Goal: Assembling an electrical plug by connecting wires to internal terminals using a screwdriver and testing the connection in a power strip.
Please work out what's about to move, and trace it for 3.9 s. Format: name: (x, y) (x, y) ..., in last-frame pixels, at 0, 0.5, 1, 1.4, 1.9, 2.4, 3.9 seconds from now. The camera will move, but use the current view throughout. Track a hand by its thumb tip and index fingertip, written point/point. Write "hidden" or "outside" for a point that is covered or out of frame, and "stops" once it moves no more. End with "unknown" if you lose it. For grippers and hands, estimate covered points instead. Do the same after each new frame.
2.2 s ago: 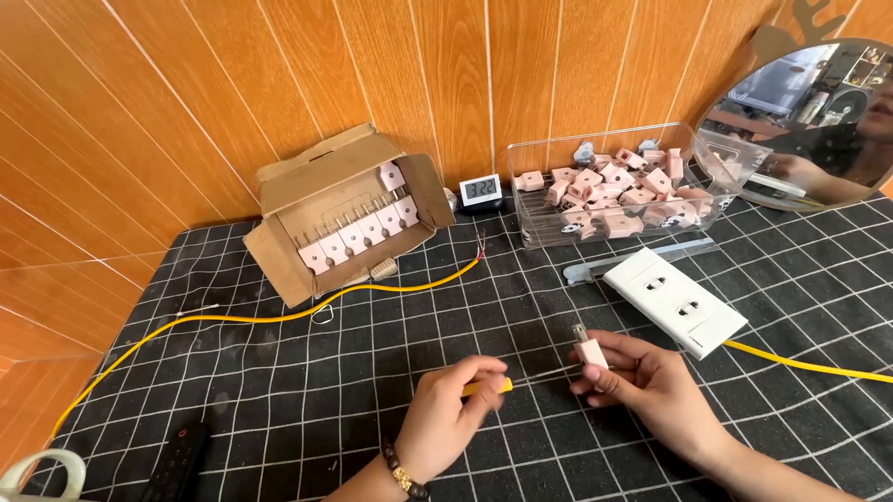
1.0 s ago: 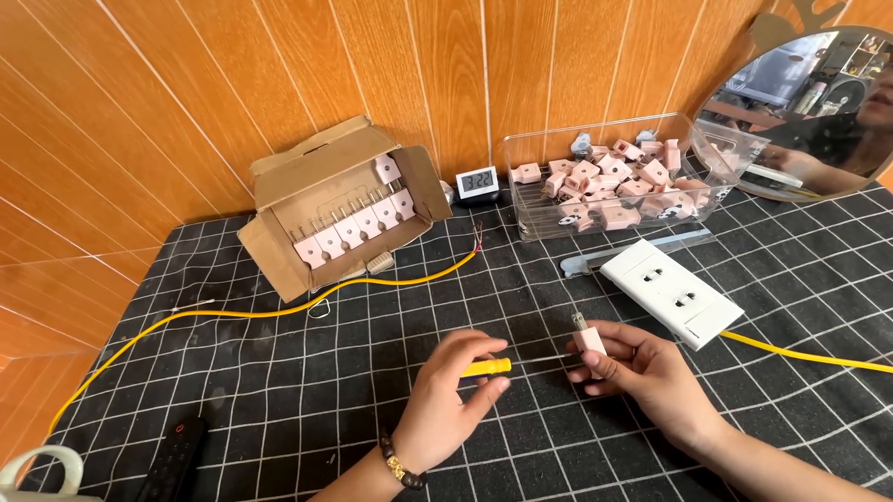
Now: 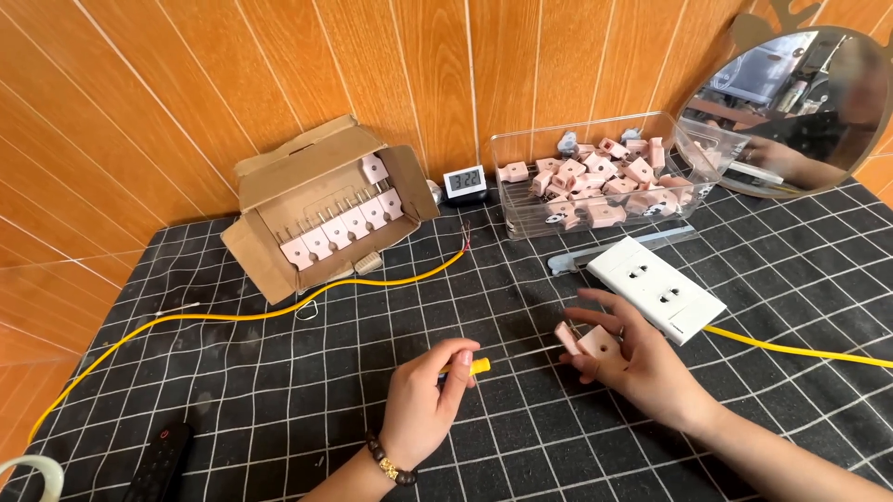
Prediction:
pink plug shell half: (568, 339) (561, 339) (600, 314) (602, 315) (596, 318) (598, 317) (601, 304)
pink plug shell half: (600, 344) (606, 349) (640, 309) (656, 291) hidden hidden (590, 277)
metal plug prong: (585, 323) (577, 331) (569, 339) stops
metal plug prong: (580, 327) (581, 337) stops
white power strip: (656, 289) (656, 289) (654, 276) (664, 253) stops
left hand: (468, 358)/(478, 350) (467, 359)/(479, 355) (467, 359)/(478, 357) (467, 361)/(480, 357) (470, 364)/(482, 364) stops
right hand: (575, 358)/(578, 295) (573, 355)/(564, 338) (609, 315)/(614, 289) (616, 293)/(632, 262) (595, 336)/(584, 288) (593, 328)/(583, 315) (592, 341)/(585, 324)

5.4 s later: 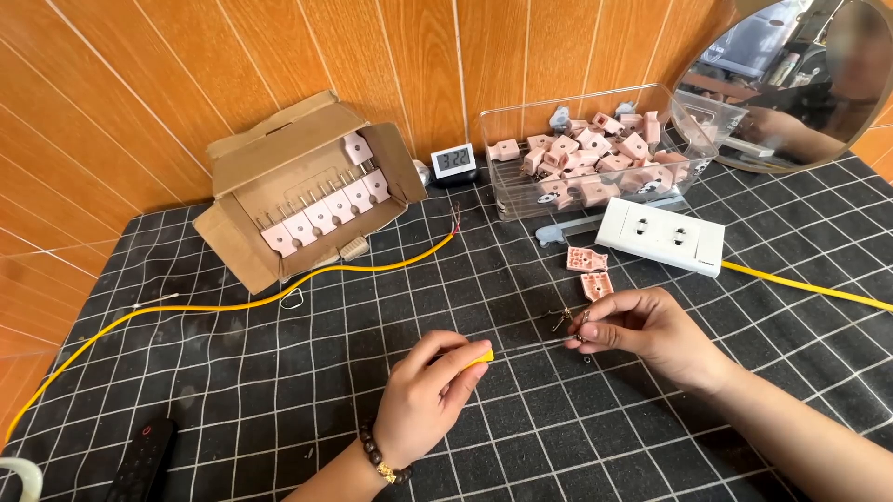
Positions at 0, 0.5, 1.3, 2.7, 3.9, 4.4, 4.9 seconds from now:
metal plug prong: (561, 319) (561, 319) (561, 319) (561, 319) hidden (580, 318) (584, 328)
left hand: (480, 365)/(488, 346) (481, 364)/(487, 338) (477, 363)/(488, 343) (461, 352)/(475, 355) (466, 357)/(479, 364) (466, 357)/(479, 364) (482, 367)/(488, 346)
right hand: (586, 336)/(574, 328) (581, 340)/(574, 331) (580, 334)/(575, 328) (578, 331)/(573, 318) (578, 354)/(562, 334) (584, 327)/(585, 303) (597, 317)/(586, 305)

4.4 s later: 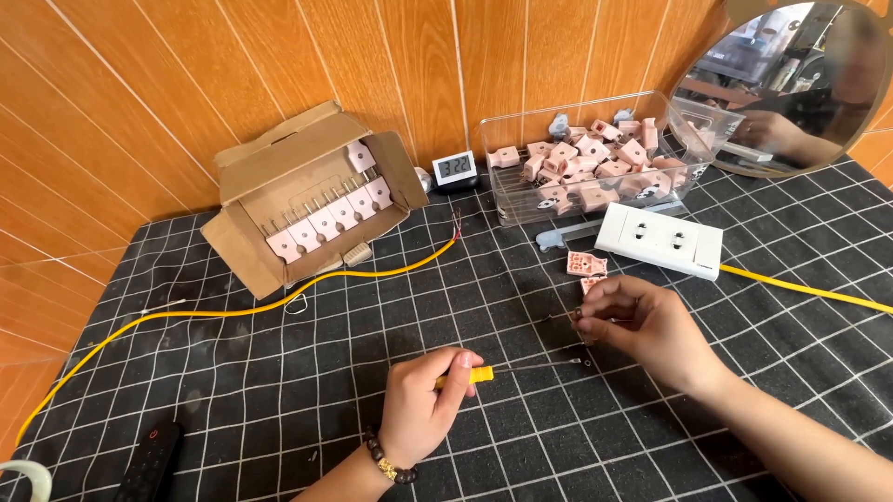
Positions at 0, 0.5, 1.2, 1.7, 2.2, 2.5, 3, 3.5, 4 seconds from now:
yellow-handled screwdriver: (483, 374) (485, 360) (482, 358) (485, 358) (485, 367) (488, 369) (483, 366) (483, 372) (515, 411)
metal plug prong: (578, 321) (583, 331) (578, 337) stops
left hand: (466, 359)/(480, 367) (482, 370)/(488, 349) (477, 366)/(491, 351) (482, 370)/(488, 345) (472, 363)/(487, 353) (477, 365)/(492, 356) (493, 378)/(490, 354) (477, 365)/(482, 367) (525, 421)/(520, 411)
right hand: (584, 330)/(584, 307) (597, 320)/(586, 309) (581, 339)/(572, 335) (583, 335)/(578, 327) (580, 338)/(575, 329) (580, 338)/(572, 329) stops

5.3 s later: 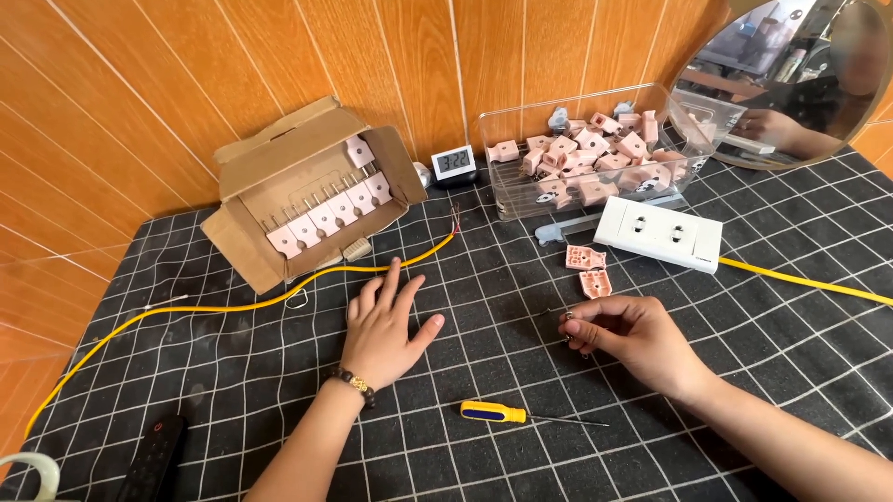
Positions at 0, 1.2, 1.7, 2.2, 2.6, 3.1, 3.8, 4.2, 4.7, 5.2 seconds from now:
yellow-handled screwdriver: (513, 414) (513, 414) (513, 414) (513, 414) (513, 414) (513, 414) (478, 364) (471, 369) (474, 365) (480, 364)
metal plug prong: (568, 328) (562, 337) (554, 366) (552, 374) (553, 375) (560, 354) (567, 338) (563, 341) stops
yellow cable: (253, 307) (264, 354) (283, 363) (286, 362) (289, 364) (297, 376) stops
left hand: (439, 317)/(421, 282) (471, 345)/(468, 343) (507, 392)/(516, 388) (502, 394)/(513, 387) (502, 394)/(513, 389) (524, 416)/(536, 390) (471, 376)/(476, 352) (468, 369)/(471, 360) (482, 387)/(481, 338) (480, 379)/(479, 357)
right hand: (567, 328)/(561, 320) (567, 338)/(558, 332) (559, 369)/(545, 362) (558, 377)/(548, 368) (558, 377)/(550, 376) (565, 351)/(555, 352) (571, 333)/(560, 333) (566, 337)/(555, 342) (565, 341)/(555, 341) (563, 345)/(555, 346)

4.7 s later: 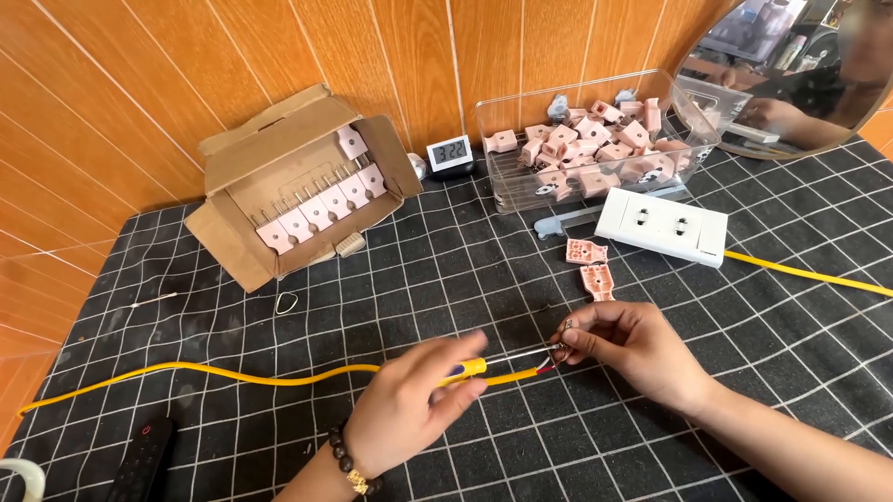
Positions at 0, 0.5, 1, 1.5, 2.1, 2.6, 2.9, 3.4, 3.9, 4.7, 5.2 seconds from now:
yellow-handled screwdriver: (473, 367) (479, 364) (480, 367) (475, 370) (486, 407) (485, 407) (486, 410) (482, 407) (472, 398) (473, 398) (482, 417)
metal plug prong: (562, 340) (561, 343) (563, 342) (566, 339) (546, 329) (545, 324) (539, 323) (547, 329) (536, 319) (533, 319) (545, 333)
left hand: (481, 389)/(480, 339) (479, 380)/(478, 357) (472, 376)/(488, 375) (474, 371)/(484, 344) (500, 392)/(497, 385) (500, 385)/(494, 382) (503, 387)/(497, 383) (499, 384)/(495, 381) (494, 380)/(488, 374) (492, 382)/(487, 380) (505, 399)/(501, 394)
right hand: (567, 339)/(556, 339) (565, 343)/(556, 343) (567, 337)/(559, 340) (571, 333)/(557, 336) (563, 362)/(543, 332) (564, 361)/(547, 322) (562, 364)/(550, 339) (560, 361)/(555, 365) (566, 362)/(554, 342) (575, 342)/(567, 334) (568, 351)/(559, 343)

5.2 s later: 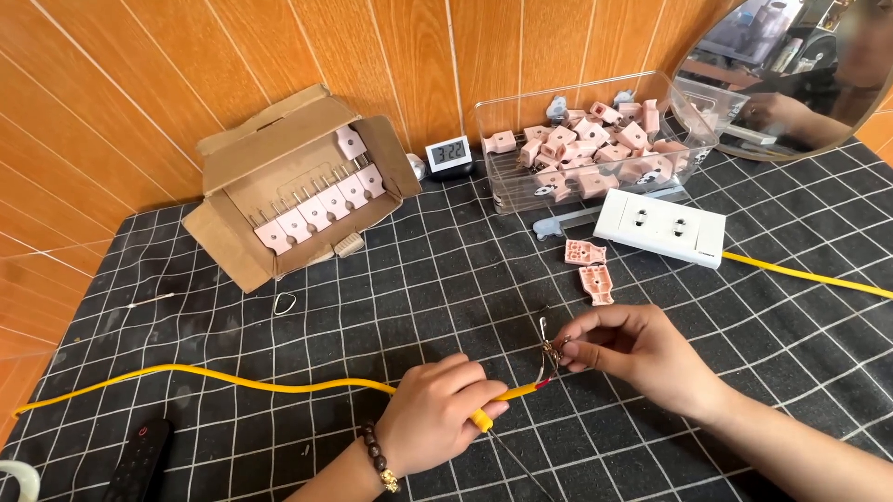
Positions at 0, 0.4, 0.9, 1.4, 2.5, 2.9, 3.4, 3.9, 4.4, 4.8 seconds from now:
yellow-handled screwdriver: (481, 420) (483, 423) (479, 411) (464, 356) (458, 364) (457, 363) (459, 362) (470, 362) (471, 365) (477, 372)
left hand: (504, 401)/(500, 396) (505, 403)/(500, 398) (497, 396)/(496, 390) (469, 370)/(466, 349) (449, 347)/(457, 368) (447, 338)/(435, 394) (449, 343)/(458, 375) (471, 373)/(476, 360) (476, 380)/(476, 348) (474, 383)/(487, 374)
right hand: (567, 354)/(558, 345) (563, 361)/(555, 354) (566, 353)/(553, 352) (574, 333)/(565, 329) (565, 353)/(560, 344) (566, 349)/(562, 343) (565, 350)/(563, 347) (569, 342)/(565, 338) stops

